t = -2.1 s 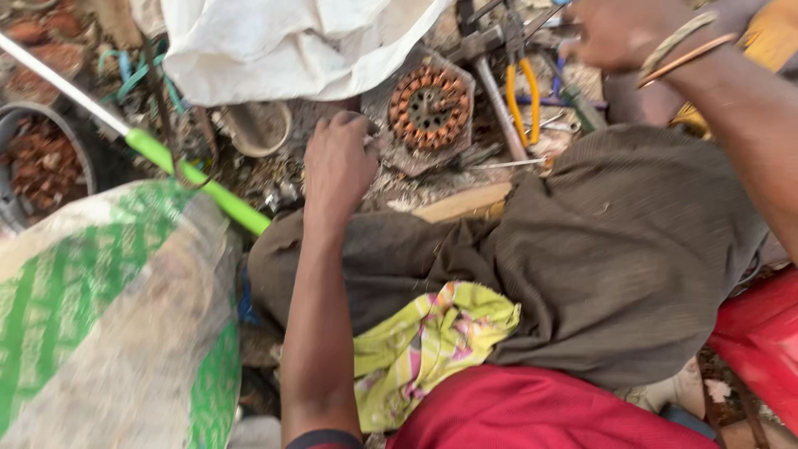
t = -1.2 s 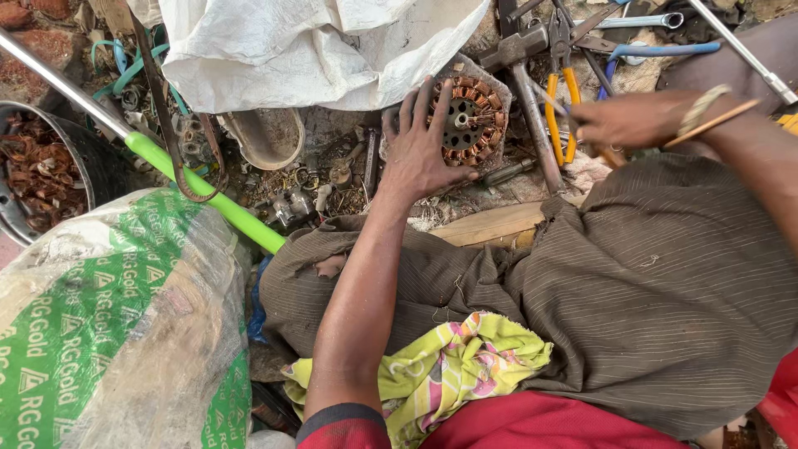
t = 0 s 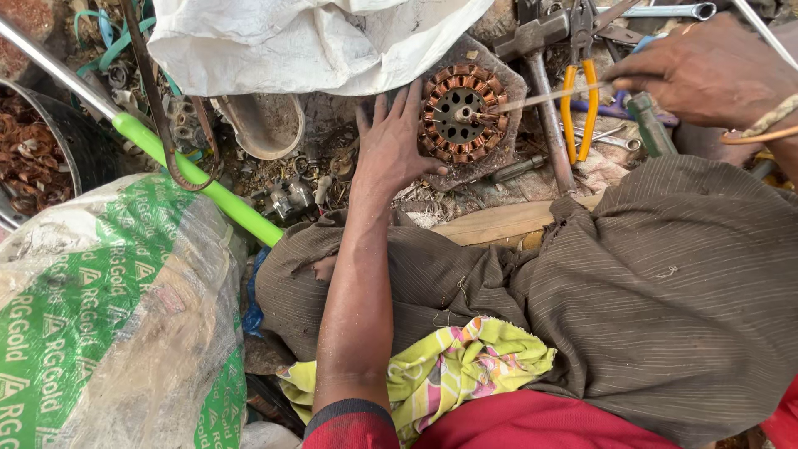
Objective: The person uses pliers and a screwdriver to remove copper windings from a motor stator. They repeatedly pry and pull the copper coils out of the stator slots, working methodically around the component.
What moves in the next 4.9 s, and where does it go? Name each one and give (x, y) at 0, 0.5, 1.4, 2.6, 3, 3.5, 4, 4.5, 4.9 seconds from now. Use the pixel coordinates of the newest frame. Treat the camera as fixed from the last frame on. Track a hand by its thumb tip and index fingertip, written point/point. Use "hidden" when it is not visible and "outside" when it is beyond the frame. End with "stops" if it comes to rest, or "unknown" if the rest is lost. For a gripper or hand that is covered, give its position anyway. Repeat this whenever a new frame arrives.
copper-wound motor stator: (463, 114) (462, 111) (458, 106) (474, 159) (474, 159) (474, 159) (465, 118) (454, 122) (460, 113)
yellow-handled pliers: (580, 85) (580, 85) (580, 85) hidden hidden (623, 76) (558, 144) (546, 109) (537, 108)
long thin screwdriver: (596, 85) (566, 57) (642, 102) (603, 134) stops
left hand: (450, 178)/(416, 74) (456, 177)/(417, 72) (467, 143)/(427, 103) (461, 412)/(457, 394) (449, 430)/(423, 393) (426, 262)/(406, 230) (456, 161)/(447, 151) (400, 147)/(339, 110) (451, 165)/(411, 98)
right hand: (620, 89)/(618, 75) (615, 45)/(595, 41) (689, 113)/(681, 81) unknown

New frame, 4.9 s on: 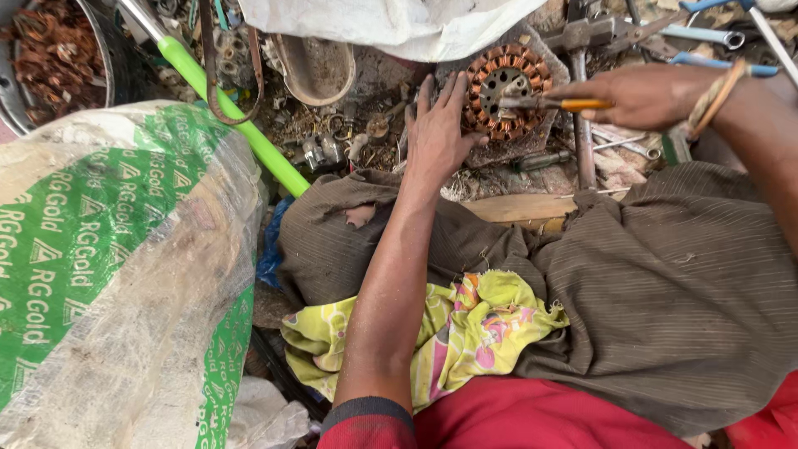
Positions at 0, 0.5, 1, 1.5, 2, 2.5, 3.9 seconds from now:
yellow-handled pliers: (574, 104) (567, 120) (568, 116) (597, 110) (675, 172) (624, 114) (647, 157)
left hand: (485, 143)/(461, 71) (485, 151)/(471, 73) (481, 145)/(471, 74) (466, 141)/(473, 78) (529, 133)/(519, 102) (523, 162)/(517, 146) (202, 400)/outside
right hand: (591, 117)/(558, 91) (566, 143)/(587, 138) (581, 115)/(595, 104) (626, 104)/(640, 91) (689, 177)/(711, 141) (597, 126)/(599, 105) (648, 161)/(637, 139)

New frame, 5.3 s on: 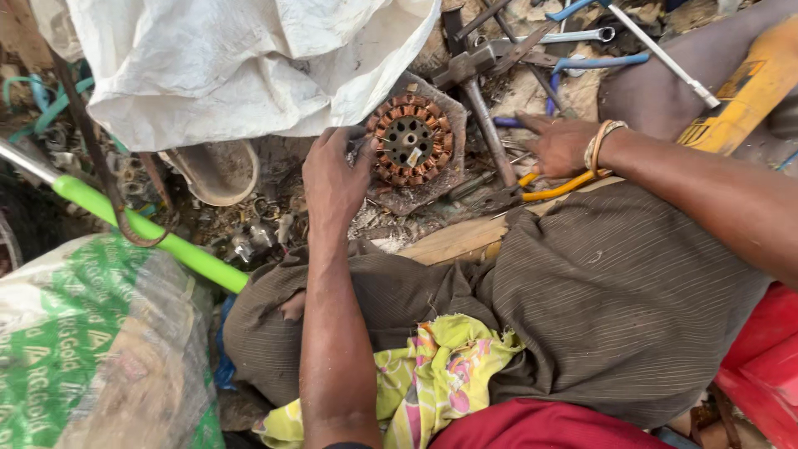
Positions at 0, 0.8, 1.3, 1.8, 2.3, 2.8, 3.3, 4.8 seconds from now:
left hand: (371, 144)/(359, 137) (430, 205)/(394, 106) (400, 148)/(327, 94) (395, 137)/(372, 125) (404, 163)/(364, 114) (429, 202)/(395, 103) (419, 208)/(390, 105) (426, 173)/(375, 107)
right hand: (519, 147)/(524, 122) (532, 132)/(538, 116) (539, 125)/(543, 103) (544, 121)/(545, 100) (548, 121)/(551, 100) (540, 135)/(547, 119) (543, 133)/(546, 111) (546, 134)/(550, 112)

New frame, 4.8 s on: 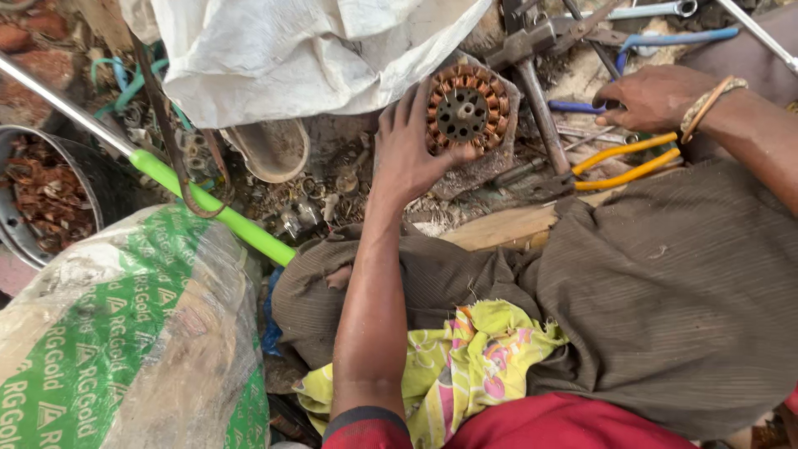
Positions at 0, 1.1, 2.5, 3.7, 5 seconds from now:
copper-wound motor stator: (466, 111) (447, 125) stops
yellow-handled pliers: (603, 167) (582, 182) (592, 65) stops
long thin screwdriver: (595, 136) (595, 136) (595, 136) (578, 179) (584, 107)
left hand: (468, 155)/(420, 85) (430, 136)/(417, 116) (521, 306)/(522, 271) (515, 309)/(516, 299) (464, 179)/(417, 94)
right hand: (602, 118)/(609, 94) (576, 198)/(583, 174) (620, 169)/(610, 115) (592, 177)/(592, 165) (607, 120)/(596, 97)

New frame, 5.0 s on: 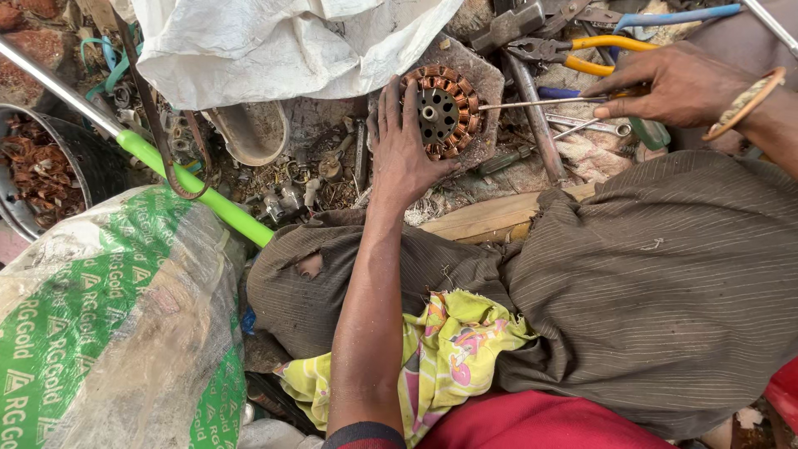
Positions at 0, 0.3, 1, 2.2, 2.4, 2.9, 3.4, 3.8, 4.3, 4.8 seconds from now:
copper-wound motor stator: (438, 112) (440, 115) (437, 118) (439, 124) (442, 116) (438, 115) (446, 138) (450, 127) (438, 124) (437, 128)
yellow-handled pliers: (583, 54) (583, 54) (562, 106) (544, 117) (557, 107) (577, 75) stops
long thin screwdriver: (580, 100) (588, 164) (561, 174) (561, 174) (561, 174) (562, 172) (581, 151) (607, 133) (560, 88) (509, 154)
left hand: (455, 169)/(409, 80) (459, 170)/(412, 77) (462, 170)/(408, 82) (471, 168)/(403, 83) (472, 167)/(403, 81) (470, 179)/(407, 84) (476, 172)/(415, 103) (461, 141)/(428, 113) (458, 141)/(429, 114) (455, 132)/(430, 118)
right hand: (604, 114)/(595, 90) (600, 174)/(595, 152) (574, 103)/(583, 95) (554, 117)/(546, 103) (567, 110)/(574, 109) (567, 179)/(582, 149) (591, 158)/(586, 134) (634, 139)/(644, 113) (597, 87)/(609, 55) (548, 157)/(550, 135)

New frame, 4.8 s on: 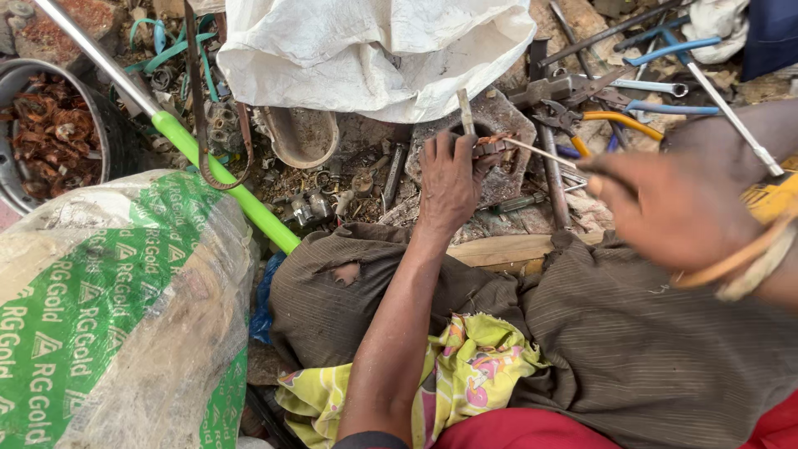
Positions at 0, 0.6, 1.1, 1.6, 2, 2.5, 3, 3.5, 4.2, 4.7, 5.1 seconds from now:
long thin screwdriver: (580, 167) (562, 145) (556, 163) (552, 180) (593, 161) (547, 103) (663, 159) (652, 137) (633, 168) (592, 184) (567, 90)
left hand: (497, 153)/(476, 137) (475, 159)/(480, 134) (479, 153)/(477, 135) (483, 135)/(470, 123) (475, 156)/(481, 135) (481, 171)/(490, 147) (498, 171)/(488, 132) (506, 172)/(489, 136) (502, 161)/(486, 137) (517, 165)/(485, 148) (511, 168)/(489, 141)
right hand: (595, 181)/(593, 165) (571, 158)/(579, 135) (541, 119)/(545, 102) (545, 187)/(556, 164) (590, 170)/(606, 161) (563, 91)/(586, 76) (646, 153)/(651, 141) (652, 151)/(664, 133) (629, 169)/(631, 152) (591, 221)/(606, 196) (577, 97)/(584, 76)

